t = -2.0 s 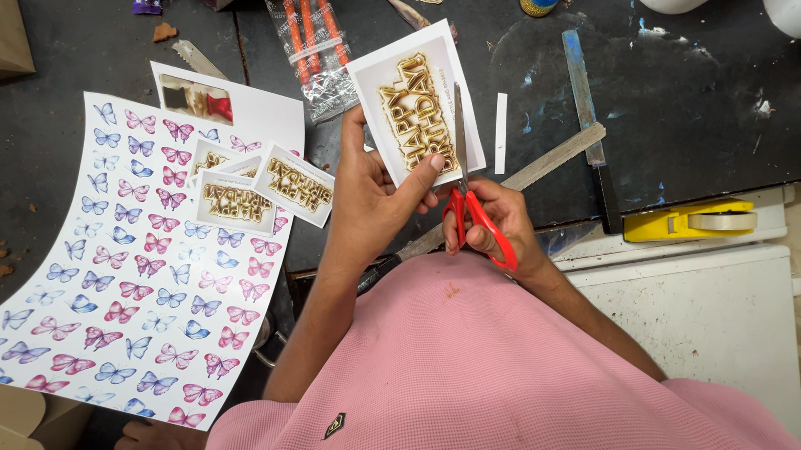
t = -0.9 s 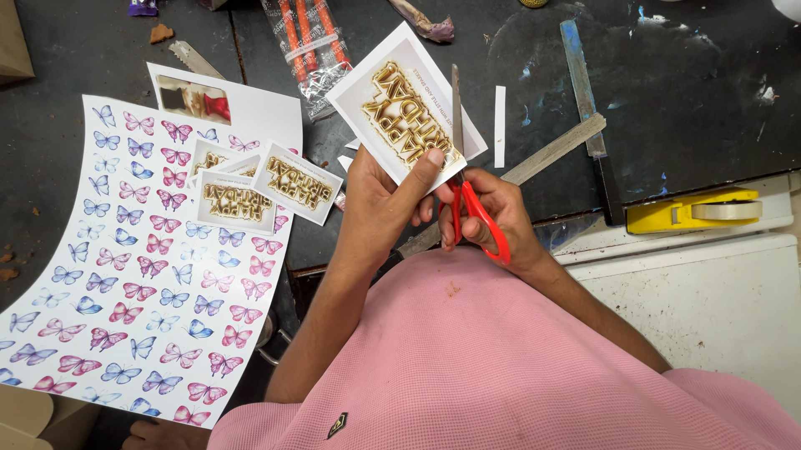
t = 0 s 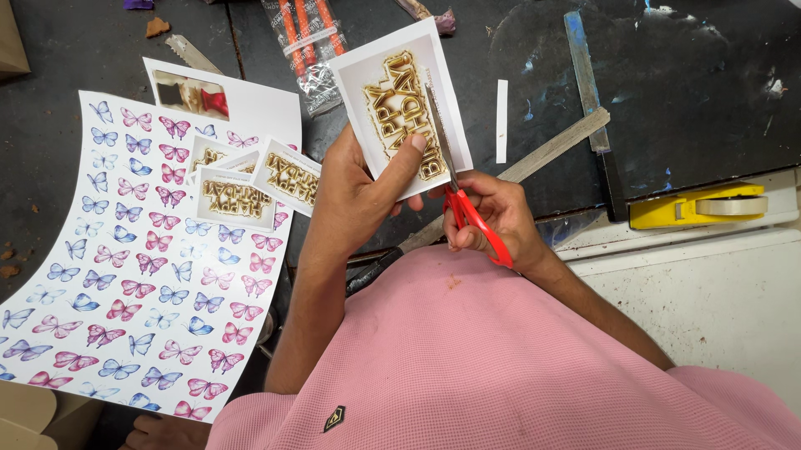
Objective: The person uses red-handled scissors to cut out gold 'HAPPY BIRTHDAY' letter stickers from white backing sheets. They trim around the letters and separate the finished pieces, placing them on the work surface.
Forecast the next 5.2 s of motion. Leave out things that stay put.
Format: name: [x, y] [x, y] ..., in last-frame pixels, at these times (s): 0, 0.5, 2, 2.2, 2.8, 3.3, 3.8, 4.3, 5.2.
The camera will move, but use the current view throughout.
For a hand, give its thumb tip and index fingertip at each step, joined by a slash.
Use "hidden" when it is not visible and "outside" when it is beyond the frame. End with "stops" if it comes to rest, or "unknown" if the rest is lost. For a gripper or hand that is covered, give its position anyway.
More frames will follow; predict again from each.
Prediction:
large gold HAPPY BIRTHDAY card: [402, 111] [400, 110] [405, 109] [409, 99] [427, 102] [429, 104] [431, 105] [428, 105] [417, 119]
left hand: [418, 138]/[415, 132] [417, 140]/[414, 132] [416, 139]/[407, 116] [411, 131]/[360, 78] [422, 130]/[377, 47] [422, 132]/[388, 53] [424, 139]/[388, 52] [421, 138]/[379, 58] [438, 150]/[424, 125]
right hand: [460, 237]/[436, 197] [457, 243]/[434, 197] [469, 236]/[442, 191] [465, 242]/[435, 192] [458, 248]/[433, 199] [476, 249]/[434, 203] [472, 251]/[433, 204] [474, 251]/[432, 202] [494, 240]/[451, 197]

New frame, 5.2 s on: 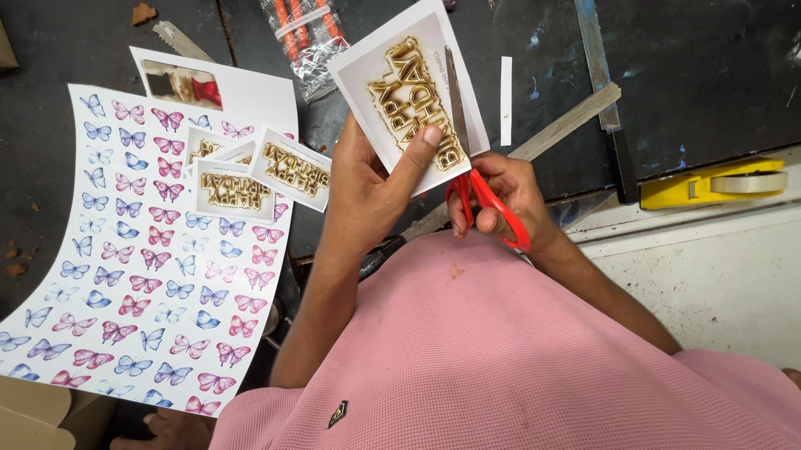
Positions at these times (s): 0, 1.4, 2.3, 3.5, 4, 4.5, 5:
left hand: [430, 132]/[417, 105] [427, 125]/[413, 97] [421, 133]/[410, 105] [430, 122]/[420, 96] [434, 128]/[426, 105] [433, 127]/[423, 102] [424, 104]/[408, 88]
right hand: [492, 224]/[449, 181] [466, 222]/[444, 174] [473, 225]/[441, 183] [464, 214]/[454, 141] [469, 215]/[460, 141] [464, 213]/[454, 140] [474, 218]/[456, 159]

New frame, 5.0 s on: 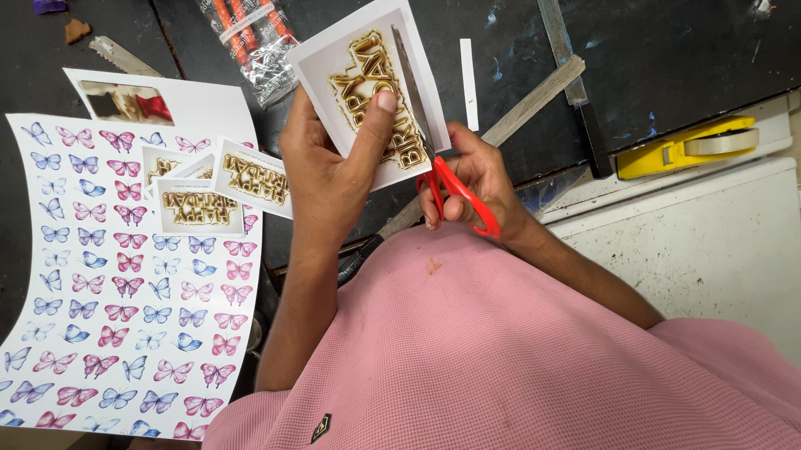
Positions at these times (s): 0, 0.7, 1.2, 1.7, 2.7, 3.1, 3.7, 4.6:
red-handled scissors: [429, 150] [435, 152] [430, 152] [431, 155] [426, 160] [434, 158] [445, 153] [433, 153]
large gold HAPPY BIRTHDAY card: [370, 94] [379, 94] [374, 91] [372, 98] [377, 120] [381, 119] [392, 117] [381, 116]
left hand: [384, 98]/[368, 82] [393, 98]/[370, 80] [391, 97]/[367, 77] [390, 103]/[372, 83] [395, 119]/[373, 90] [399, 120]/[380, 98] [409, 118]/[396, 97] [396, 118]/[384, 91]
right hand: [449, 213]/[430, 150] [452, 218]/[427, 152] [443, 216]/[423, 150] [448, 218]/[421, 157] [452, 227]/[413, 144] [461, 222]/[412, 144] [470, 217]/[423, 129] [450, 219]/[415, 139]

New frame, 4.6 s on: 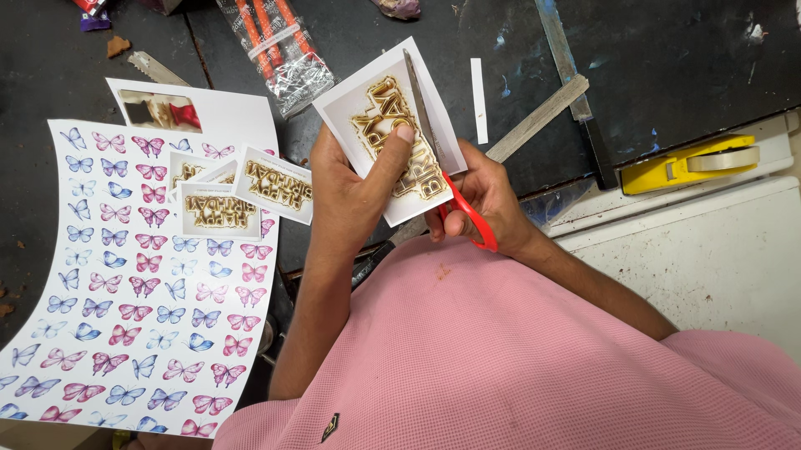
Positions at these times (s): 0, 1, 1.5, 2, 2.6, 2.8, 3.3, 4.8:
red-handled scissors: [439, 166] [430, 172] [442, 165] [441, 165] [452, 156] [456, 152] [454, 150] [432, 171]
large gold HAPPY BIRTHDAY card: [390, 130] [384, 138] [399, 140] [397, 140] [412, 136] [413, 132] [414, 130] [386, 149]
left hand: [405, 132]/[394, 107] [399, 137]/[390, 111] [415, 140]/[406, 118] [415, 138]/[408, 118] [423, 138]/[418, 120] [426, 133]/[421, 118] [424, 129]/[422, 114] [399, 134]/[390, 109]
right hand: [456, 229]/[422, 153] [451, 237]/[421, 166] [471, 224]/[424, 145] [465, 224]/[428, 151] [477, 219]/[438, 133] [480, 219]/[441, 129] [474, 214]/[449, 123] [481, 228]/[429, 126]

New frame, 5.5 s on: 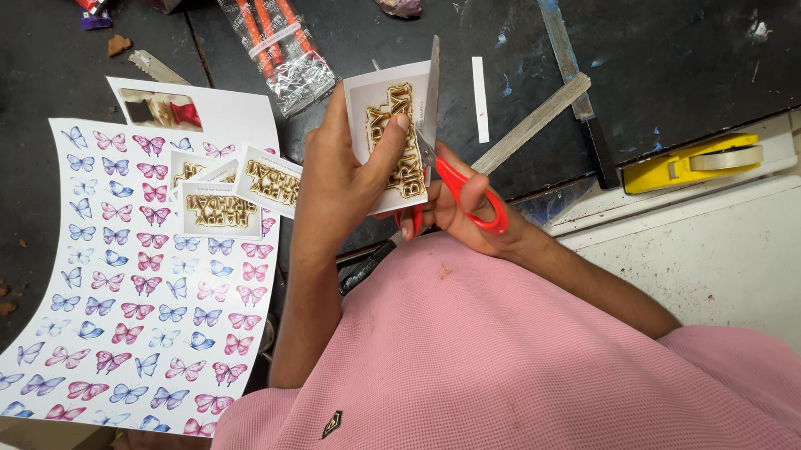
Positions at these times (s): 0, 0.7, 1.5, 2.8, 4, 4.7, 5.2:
red-handled scissors: [428, 150] [422, 159] [426, 170] [428, 182] [423, 186] [433, 165] [442, 158]
large gold HAPPY BIRTHDAY card: [388, 138] [385, 143] [388, 156] [388, 165] [380, 167] [397, 155] [405, 149]
left hand: [403, 117]/[386, 101] [397, 125]/[387, 108] [398, 140]/[392, 115] [399, 150]/[394, 125] [391, 158]/[388, 138] [408, 145]/[405, 128] [418, 137]/[414, 120]
right hand: [488, 182]/[400, 141] [455, 203]/[422, 134] [463, 227]/[428, 130] [461, 241]/[425, 134] [454, 242]/[419, 145] [471, 221]/[430, 134] [475, 208]/[435, 132]

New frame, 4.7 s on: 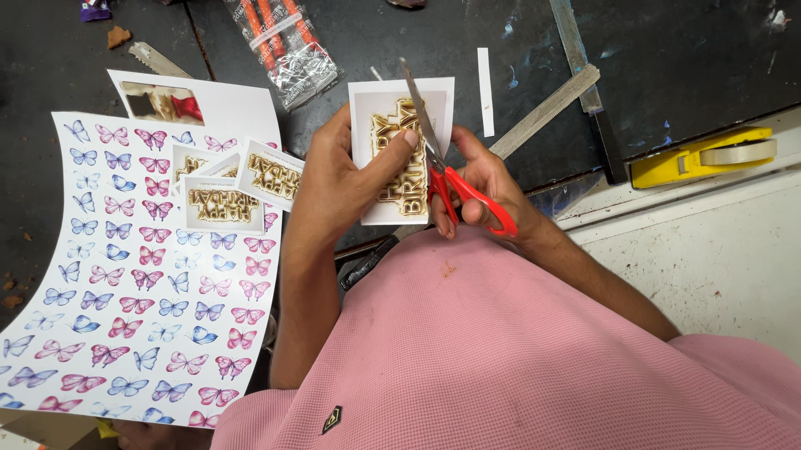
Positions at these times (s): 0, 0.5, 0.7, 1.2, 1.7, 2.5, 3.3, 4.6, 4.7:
red-handled scissors: [436, 159] [445, 151] [446, 147] [445, 143] [440, 149] [442, 147] [457, 134] [454, 137] [451, 137]
large gold HAPPY BIRTHDAY card: [399, 149] [407, 142] [410, 140] [409, 135] [404, 142] [406, 142] [423, 137] [418, 135] [416, 133]
left hand: [410, 138]/[407, 120] [421, 130]/[416, 113] [424, 125]/[417, 109] [418, 123]/[414, 113] [414, 126]/[410, 108] [418, 129]/[416, 112] [427, 128]/[437, 116] [419, 116]/[418, 99] [418, 116]/[416, 101]
right hand: [475, 216]/[433, 127] [479, 203]/[437, 124] [483, 202]/[440, 122] [474, 201]/[436, 125] [466, 211]/[442, 118] [476, 208]/[441, 121] [483, 195]/[444, 112] [477, 213]/[467, 100] [476, 214]/[463, 100]

